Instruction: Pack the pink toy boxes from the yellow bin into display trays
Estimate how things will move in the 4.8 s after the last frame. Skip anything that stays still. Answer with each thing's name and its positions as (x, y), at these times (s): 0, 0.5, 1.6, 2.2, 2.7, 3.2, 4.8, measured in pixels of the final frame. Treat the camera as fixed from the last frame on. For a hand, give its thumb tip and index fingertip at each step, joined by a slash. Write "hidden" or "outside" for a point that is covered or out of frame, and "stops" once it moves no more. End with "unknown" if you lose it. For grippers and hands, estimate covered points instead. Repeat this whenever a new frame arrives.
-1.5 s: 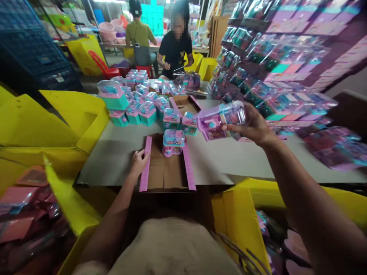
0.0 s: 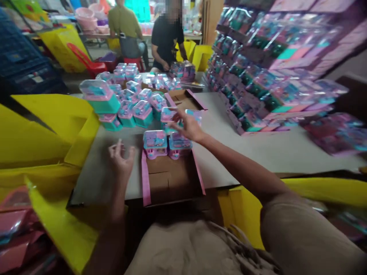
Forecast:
left hand: (135, 146)/(126, 137) (179, 148)/(183, 130) (187, 130)/(180, 129) (187, 136)/(179, 137) (186, 134)/(179, 136) (195, 129)/(185, 134) (182, 143)/(184, 129)
right hand: (170, 124)/(168, 110) (193, 157)/(192, 152) (187, 138)/(188, 143) (188, 138)/(186, 141) (189, 138)/(186, 136) (185, 139)/(184, 140) (188, 150)/(184, 144)

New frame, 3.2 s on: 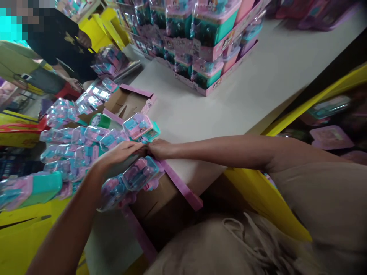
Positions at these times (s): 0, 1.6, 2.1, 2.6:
left hand: (144, 147)/(143, 155) (143, 174)/(135, 156) (69, 211)/(57, 198) (107, 207)/(111, 199)
right hand: (151, 156)/(151, 156) (158, 169)/(154, 161) (158, 157)/(156, 157) (161, 173)/(163, 157)

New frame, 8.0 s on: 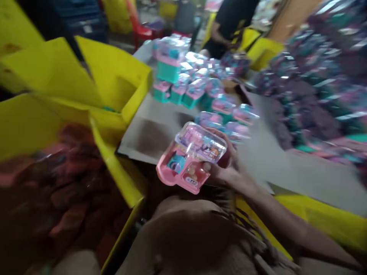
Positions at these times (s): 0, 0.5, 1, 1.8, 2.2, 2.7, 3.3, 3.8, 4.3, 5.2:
pink toy box with clear lid: (192, 157) (278, 158) (280, 155) (280, 155) (280, 155) (280, 155) (280, 155) (280, 155) (280, 155) (345, 155)
pink toy box with clear lid: hidden hidden (274, 189) (246, 172) (252, 174) (243, 179) (239, 176) (237, 180) (225, 155) (227, 157)
right hand: (206, 164)/(206, 131) (283, 162)/(301, 152) (283, 209)/(302, 162) (274, 184)/(259, 163) (280, 180)/(261, 155) (279, 191)/(255, 155) (277, 164)/(251, 155) (263, 200)/(259, 171) (246, 163)/(237, 164) outside

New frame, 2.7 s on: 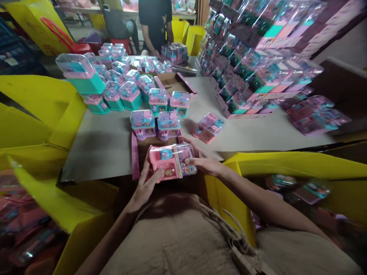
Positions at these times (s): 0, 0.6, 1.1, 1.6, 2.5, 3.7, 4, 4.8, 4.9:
pink cardboard display tray: (146, 153) (146, 153) (146, 153) (146, 153) (146, 153) (146, 153) (146, 153) (146, 153) (167, 152)
pink toy box with clear lid: (209, 128) (209, 128) (209, 128) (209, 128) (207, 116) (143, 139) (144, 138) (148, 140) (148, 140)
pink toy box with clear lid: (172, 161) (168, 160) (166, 164) (167, 145) (172, 145) (172, 145) (170, 139) (179, 135) (179, 135)
left hand: (160, 168)/(154, 151) (156, 163)/(153, 151) (154, 150)/(158, 148) (166, 154)/(157, 141) (165, 157)/(159, 122) (133, 153)/(134, 144) (148, 144)/(149, 126) (164, 155)/(163, 147) (180, 171)/(179, 166)
right hand: (184, 162)/(176, 137) (184, 139)/(174, 138) (177, 174)/(164, 152) (186, 145)/(181, 148) (214, 119)/(220, 89) (142, 151)/(133, 130) (168, 151)/(162, 127) (187, 137)/(187, 132) (186, 155)/(183, 145)

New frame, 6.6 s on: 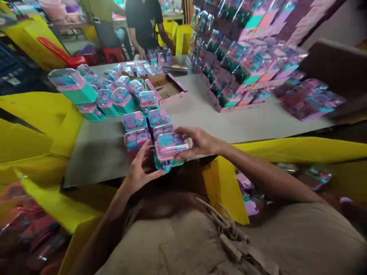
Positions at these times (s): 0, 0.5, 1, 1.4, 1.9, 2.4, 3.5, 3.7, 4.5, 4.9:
teal toy box with clear lid: (149, 101) (149, 101) (149, 101) (149, 101) (149, 101) (149, 101) (147, 77) (141, 79) (141, 158) (143, 158)
left hand: (163, 167)/(150, 139) (167, 160)/(156, 143) (167, 167)/(159, 159) (166, 162)/(158, 149) (168, 164)/(164, 158) (114, 119)/(112, 114) (114, 147)/(114, 142) (134, 165)/(133, 158) unknown
right hand: (178, 156)/(172, 131) (173, 155)/(167, 131) (169, 154)/(159, 132) (186, 136)/(180, 136) (186, 137)/(179, 129) (172, 149)/(160, 136) (148, 83)/(152, 77) (145, 81)/(147, 68) (143, 164)/(128, 145) (162, 159)/(152, 138)

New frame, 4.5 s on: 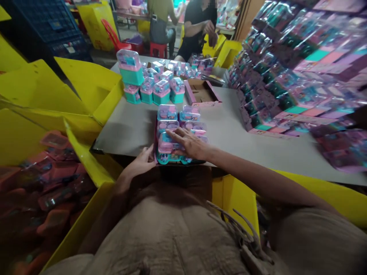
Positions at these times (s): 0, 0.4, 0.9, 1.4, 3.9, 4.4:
pink cardboard display tray: (178, 153) (178, 153) (178, 153) (178, 153) (173, 160) (223, 158)
purple toy box with clear lid: (190, 114) (190, 114) (190, 114) (190, 114) (188, 116) (261, 93)
purple toy box with clear lid: (167, 113) (167, 113) (167, 113) (167, 113) (165, 112) (222, 84)
pink toy box with clear lid: (167, 127) (167, 127) (167, 127) (167, 127) (163, 127) (215, 104)
pink toy box with clear lid: (195, 128) (195, 128) (195, 128) (195, 128) (191, 132) (266, 116)
teal toy box with clear lid: (196, 145) (196, 147) (199, 147) (201, 146) (187, 152) (246, 149)
teal toy box with clear lid: (170, 146) (170, 147) (170, 147) (173, 147) (160, 150) (200, 137)
right hand: (170, 152)/(164, 130) (190, 154)/(186, 132) (193, 154)/(190, 133) (198, 153)/(194, 133) (200, 124)/(195, 136) (264, 120)/(254, 127)

